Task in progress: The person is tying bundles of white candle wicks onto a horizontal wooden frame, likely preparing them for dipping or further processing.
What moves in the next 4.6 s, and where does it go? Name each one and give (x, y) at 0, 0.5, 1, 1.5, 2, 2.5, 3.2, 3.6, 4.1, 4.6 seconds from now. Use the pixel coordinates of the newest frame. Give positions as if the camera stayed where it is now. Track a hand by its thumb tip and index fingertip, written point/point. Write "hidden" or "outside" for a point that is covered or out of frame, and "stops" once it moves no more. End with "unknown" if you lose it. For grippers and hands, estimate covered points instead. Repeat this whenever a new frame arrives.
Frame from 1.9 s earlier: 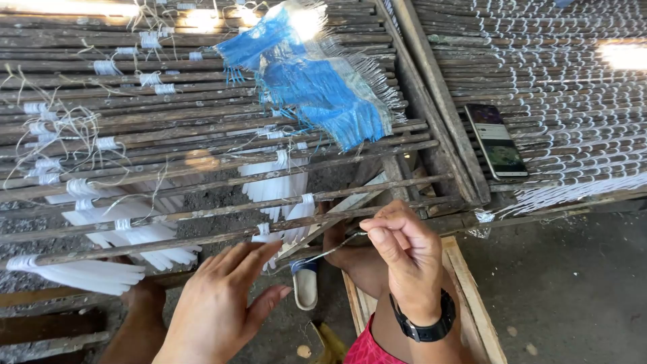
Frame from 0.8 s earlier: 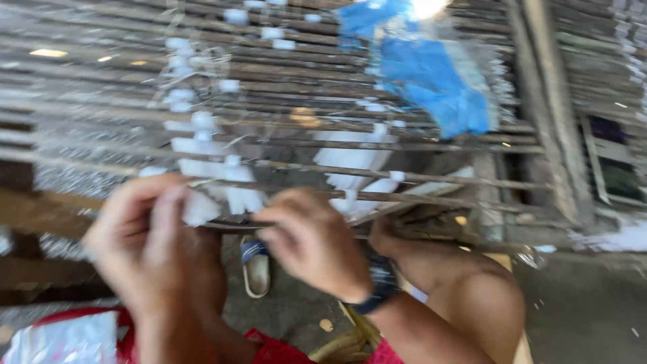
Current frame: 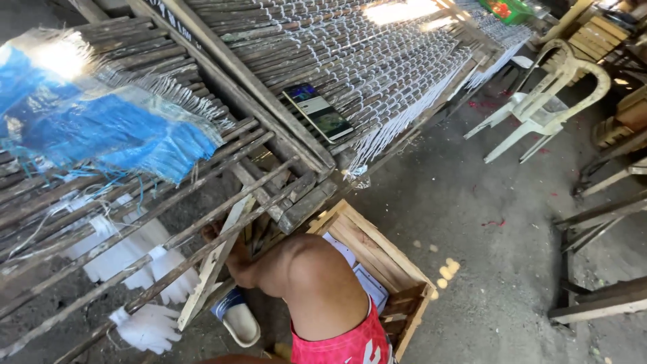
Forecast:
right hand: (39, 271)/(39, 274) outside outside outside outside outside outside outside outside outside

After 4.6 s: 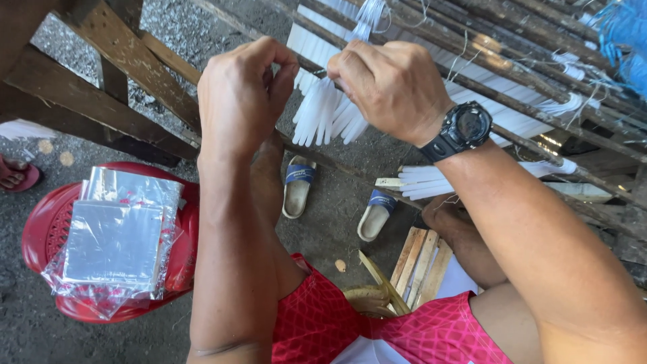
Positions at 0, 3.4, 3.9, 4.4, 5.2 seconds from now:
thin white string: (315, 72) (331, 76) (327, 72) (322, 68) (306, 65)
bundle of white candles: (316, 111) (309, 105) (307, 104) (307, 101) (307, 108)

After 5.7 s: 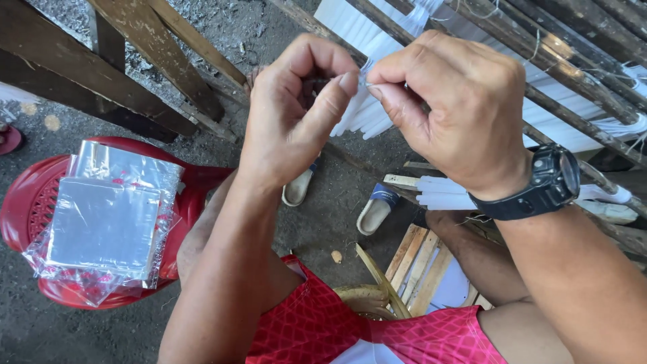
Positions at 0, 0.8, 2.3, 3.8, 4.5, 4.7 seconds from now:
thin white string: (363, 77) (346, 48) (362, 63) hidden (411, 47) (432, 32)
bundle of white candles: (351, 113) (338, 103) (333, 99) (354, 101) stops
left hand: (355, 78)/(350, 79) (315, 39)/(314, 47) (321, 52)/(298, 42) unknown
right hand: (376, 68)/(378, 79) (395, 56)/(369, 48) (392, 36)/(386, 56) unknown

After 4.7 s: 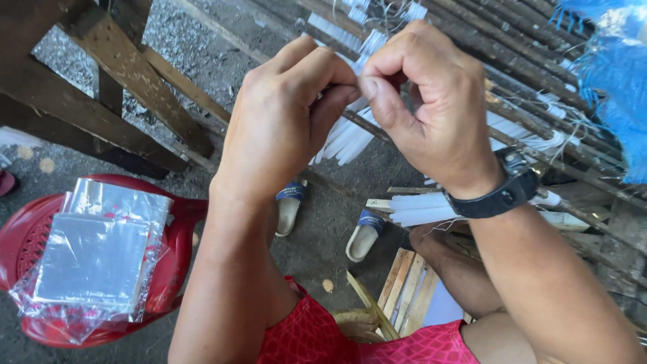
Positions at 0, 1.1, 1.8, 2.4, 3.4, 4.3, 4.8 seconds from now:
thin white string: (359, 86) (362, 68) (385, 72) (388, 85) (455, 82) (406, 110) (407, 110)
left hand: (354, 83)/(344, 92) (325, 80)/(313, 88) (342, 74)/(332, 88) (327, 97)/(316, 102) (443, 83)/(433, 81) (394, 111)/(390, 112) (396, 108)/(394, 115)
right hand: (366, 74)/(373, 88) (396, 55)/(388, 52) (436, 55)/(425, 61) (454, 66)/(439, 69) (495, 65)/(465, 70) (422, 117)/(413, 127) (424, 119)/(415, 128)

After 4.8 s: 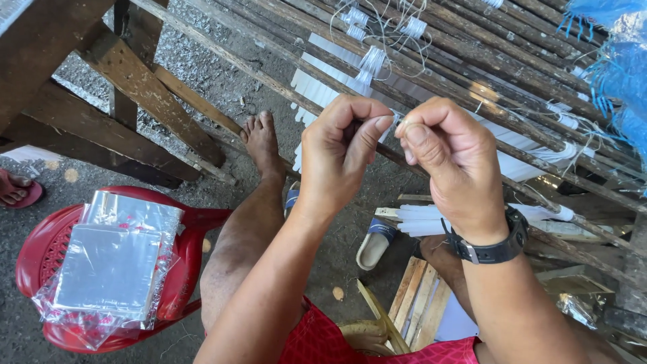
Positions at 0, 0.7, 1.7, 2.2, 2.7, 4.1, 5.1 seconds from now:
thin white string: (396, 118) (379, 121) (394, 134) (406, 159) (348, 128) (337, 154) hidden
long wooden rod: (392, 156) (392, 156) (392, 156) (392, 156) (392, 156) (392, 156) (441, 171)
left hand: (386, 117)/(385, 123) (365, 114)/(368, 127) (374, 144)/(379, 127) (370, 124)/(366, 133) (346, 132)/(320, 131) (332, 188)/(298, 149) (351, 52)/(350, 60)
right hand: (412, 128)/(405, 136) (385, 116)/(395, 115) (422, 134)/(420, 134) (459, 188)/(454, 185) outside (543, 315)/(551, 293) (522, 295)/(553, 265)

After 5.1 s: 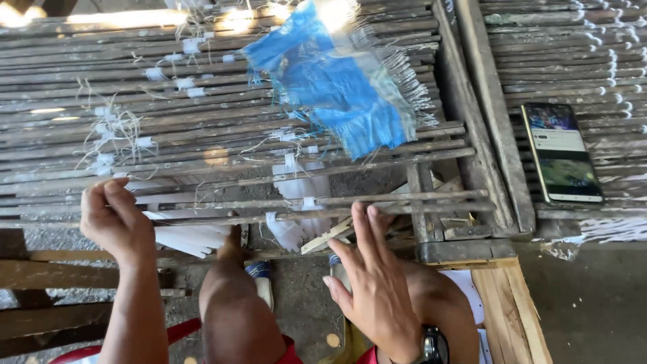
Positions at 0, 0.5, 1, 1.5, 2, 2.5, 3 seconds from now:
bundle of white candles: (187, 239) (187, 239) (182, 277) (192, 207) stops
long wooden rod: (217, 219) (226, 195) (212, 235) (224, 176) (215, 176) (217, 169) (220, 160)
left hand: (107, 182)/(123, 182) (134, 168)/(138, 169) (151, 256)/(122, 231) (186, 195)/(162, 157) (128, 156)/(83, 134) (125, 151)/(93, 126) (133, 137)/(96, 118)
right hand: (325, 276)/(330, 240) (347, 268)/(350, 231) (431, 302)/(418, 283) (442, 310)/(447, 275) (371, 172)/(361, 102) (369, 158)/(361, 87) (369, 147)/(360, 84)

